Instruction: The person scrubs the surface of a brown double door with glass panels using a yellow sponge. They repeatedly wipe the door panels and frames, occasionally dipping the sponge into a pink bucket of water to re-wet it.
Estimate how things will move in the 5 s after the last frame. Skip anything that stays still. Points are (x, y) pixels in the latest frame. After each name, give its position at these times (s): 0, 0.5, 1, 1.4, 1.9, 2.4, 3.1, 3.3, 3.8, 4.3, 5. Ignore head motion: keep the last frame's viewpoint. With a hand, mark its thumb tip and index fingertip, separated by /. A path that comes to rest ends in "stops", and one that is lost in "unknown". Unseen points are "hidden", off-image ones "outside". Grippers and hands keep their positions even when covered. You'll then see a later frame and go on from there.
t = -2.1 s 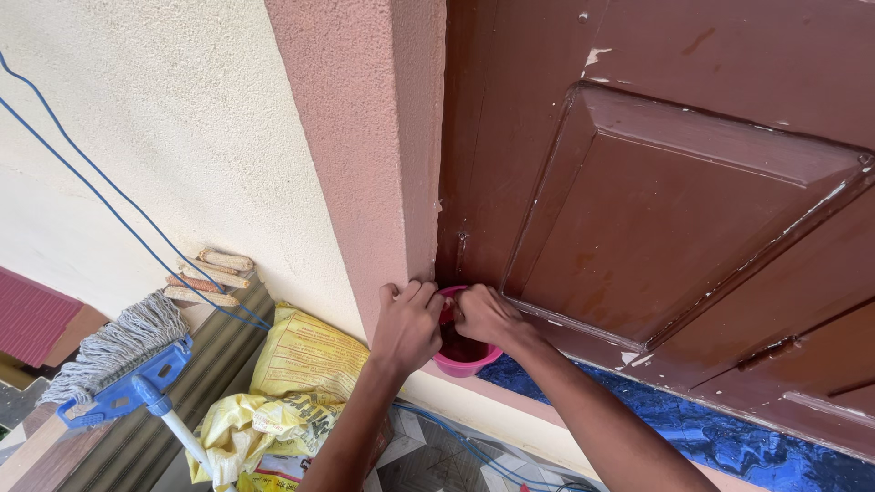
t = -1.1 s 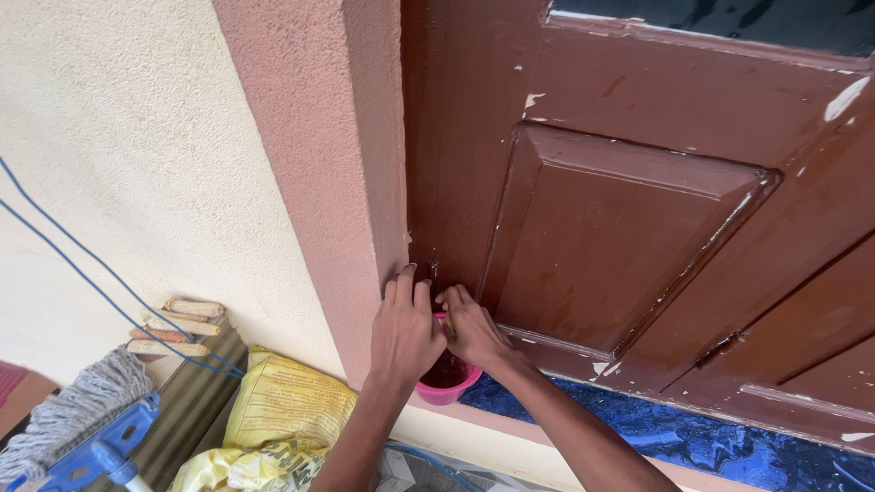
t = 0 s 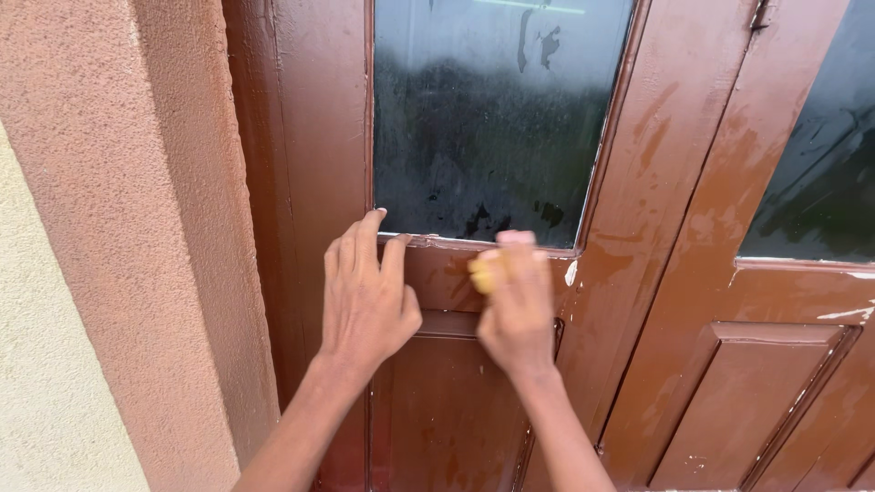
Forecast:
yellow sponge: (487, 273) (448, 251) (449, 263) (501, 261) (388, 266) (565, 238) (615, 217) (707, 62) (703, 18) (654, 170) (582, 313)
left hand: (393, 284)/(396, 234) (360, 229)/(356, 188) (331, 230)/(328, 184) (313, 229)/(329, 184) (310, 225)/(328, 184) (350, 238)/(364, 192) (552, 175)/(524, 112) (556, 180)/(530, 118) (581, 183)/(583, 113) (565, 199)/(559, 135) (547, 290)/(524, 243)
right hand: (508, 289)/(496, 251) (425, 279)/(425, 236) (432, 277)/(456, 247) (484, 272)/(507, 241) (403, 285)/(396, 247) (579, 255)/(576, 216) (654, 221)/(619, 201) (738, 93)/(710, 59) (726, 61)/(708, 21) (682, 190)/(668, 164) (617, 320)/(588, 289)

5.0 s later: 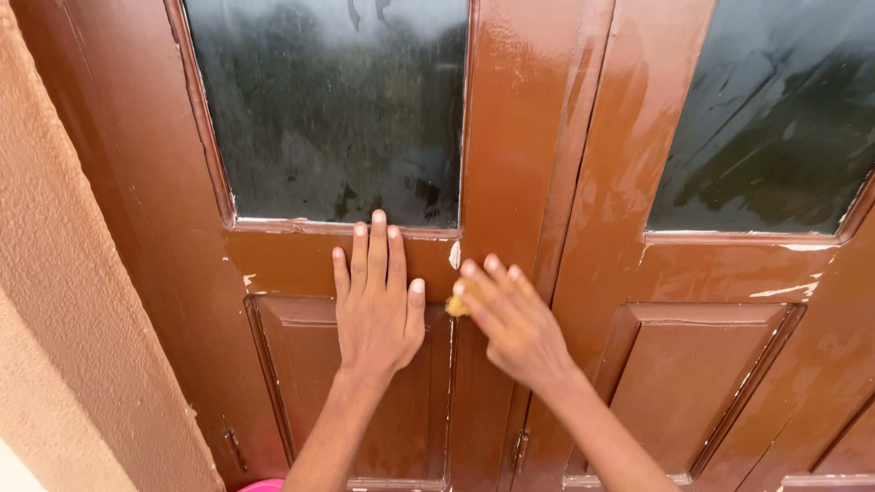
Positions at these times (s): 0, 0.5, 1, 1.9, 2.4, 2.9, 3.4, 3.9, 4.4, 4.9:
yellow sponge: (459, 303) (468, 367) (476, 356) (490, 433) (484, 471) outside (505, 491) (515, 424) (522, 424) (531, 389)
left hand: (413, 280)/(388, 228) (417, 321)/(412, 279) (414, 338)/(403, 301) (413, 393)/(413, 355) (410, 413)/(412, 372) (417, 424)/(412, 386) (431, 424)/(415, 392) (444, 431)/(427, 392) (443, 441)/(438, 397) (476, 427)/(466, 383)
right hand: (503, 310)/(462, 277) (495, 386)/(471, 343) (474, 381)/(486, 341) (464, 435)/(512, 447) (471, 469)/(491, 473) outside/(490, 488) (503, 489)/(520, 487) (515, 430)/(526, 419) (522, 439)/(521, 417) (522, 393)/(535, 374)

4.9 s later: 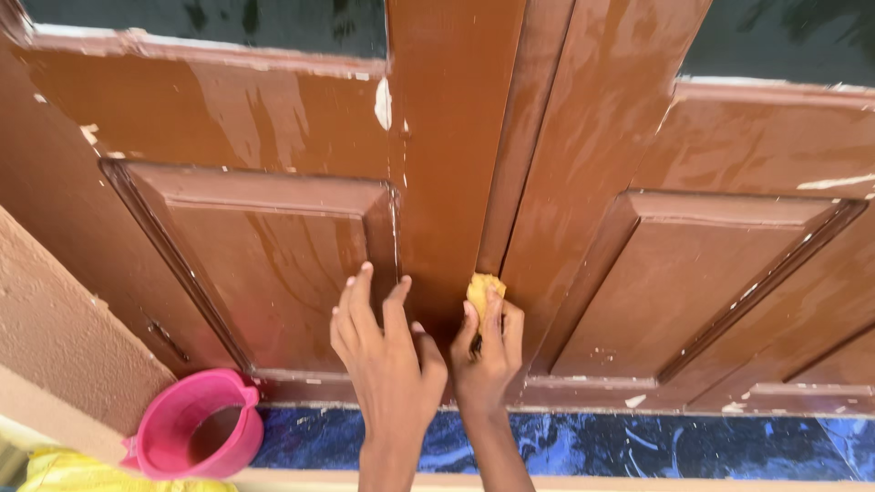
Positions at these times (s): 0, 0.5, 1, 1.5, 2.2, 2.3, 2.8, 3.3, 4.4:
yellow sponge: (484, 292) (508, 184) outside outside hidden hidden hidden hidden hidden
left hand: (412, 333)/(401, 282) (418, 251)/(414, 188) (427, 50)/outside outside unknown
right hand: (473, 296)/(490, 275) (495, 205)/(517, 177) outside outside unknown

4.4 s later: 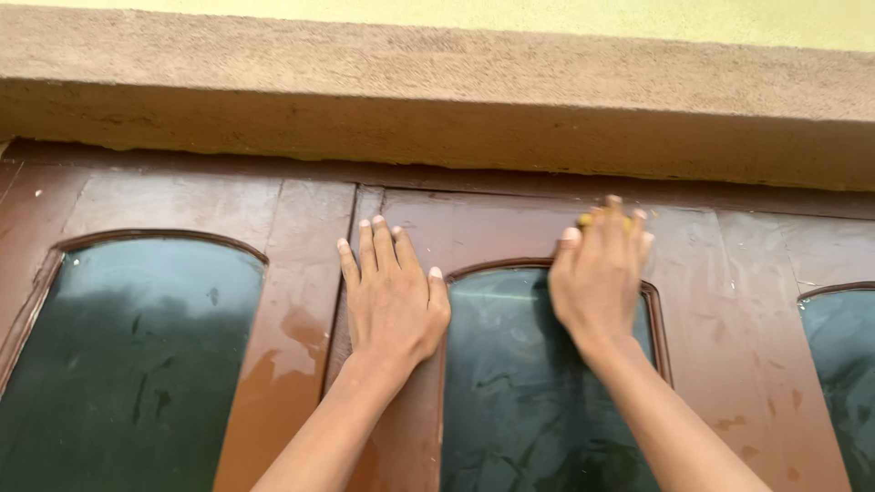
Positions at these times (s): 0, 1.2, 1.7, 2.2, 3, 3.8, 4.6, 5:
yellow sponge: (602, 221) (677, 279) (723, 344) (698, 460) outside outside outside outside
left hand: (432, 273)/(391, 229) (469, 342)/(450, 282) (478, 410)/(454, 345) outside/(454, 421) outside outside outside outside
right hand: (574, 233)/(597, 206) (691, 306)/(679, 267) (725, 373)/(720, 328) outside/(704, 433) outside outside outside outside

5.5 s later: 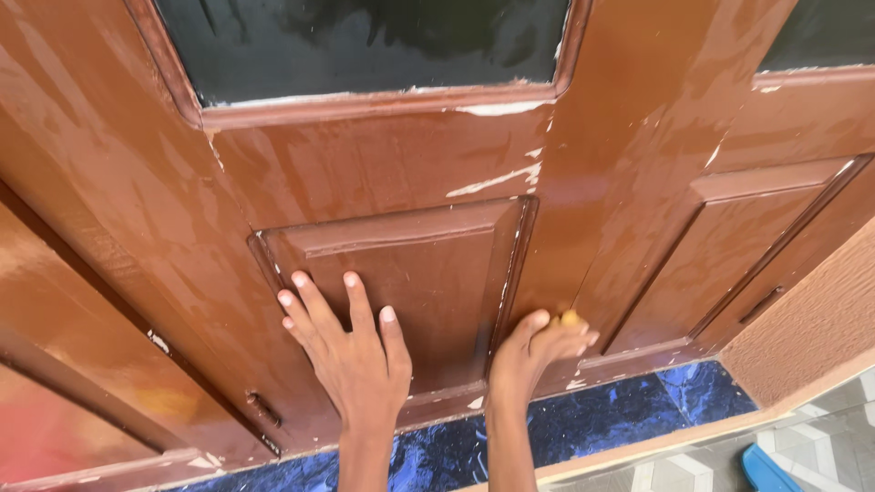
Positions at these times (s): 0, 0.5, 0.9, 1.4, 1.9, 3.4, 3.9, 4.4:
yellow sponge: (569, 321) (557, 331) (546, 359) (498, 403) (437, 414) (293, 392) (245, 340) (198, 378)
left hand: (386, 312)/(351, 275) (384, 335)/(353, 308) (389, 346)/(351, 319) (381, 357)/(352, 328) (314, 400)/(279, 369) (150, 438)/(67, 406) (25, 373)/outside (72, 396)/(34, 357)
right hand: (542, 313)/(587, 325) (527, 336)/(573, 343) (515, 356)/(559, 366) (503, 392)/(514, 385) (426, 409)/(452, 399) (295, 390)/(316, 378) (248, 338)/(281, 318) (211, 393)/(181, 383)

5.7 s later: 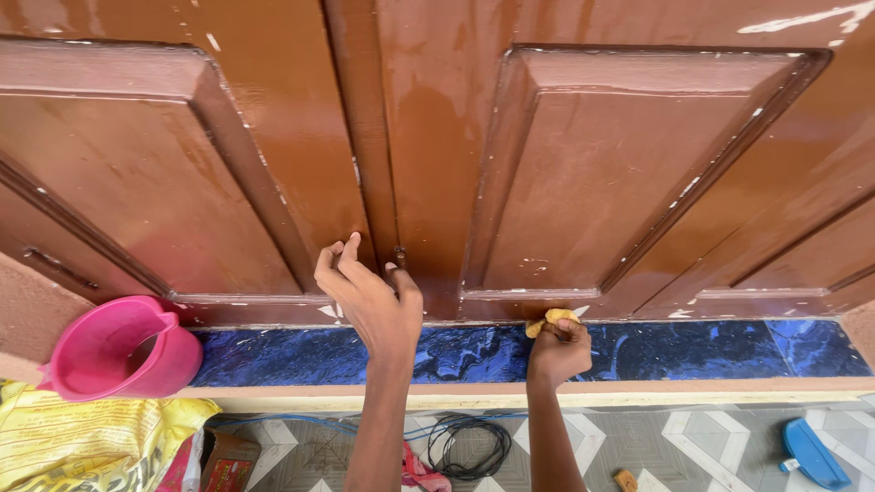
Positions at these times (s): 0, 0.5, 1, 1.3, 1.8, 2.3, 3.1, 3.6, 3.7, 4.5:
yellow sponge: (554, 321) (600, 296) (522, 277) (538, 219) (603, 92) (561, 121) (610, 154) (696, 153) (649, 159) (579, 164)
left hand: (387, 272)/(350, 236) (463, 265)/(452, 228) (448, 264)/(441, 217) (437, 212)/(430, 160) (462, 64)/outside (422, 98)/(431, 14) (444, 133)/(451, 27) (433, 168)/(440, 79) (442, 161)/(444, 73) (428, 207)/(441, 159)
right hand: (549, 316)/(556, 317) (593, 298)/(603, 298) (518, 283)/(526, 278) (529, 230)/(543, 215) (594, 123)/(604, 108) (551, 147)/(561, 146) (608, 174)/(636, 151) (649, 181)/(697, 139) (601, 195)/(634, 155) (576, 195)/(578, 160)

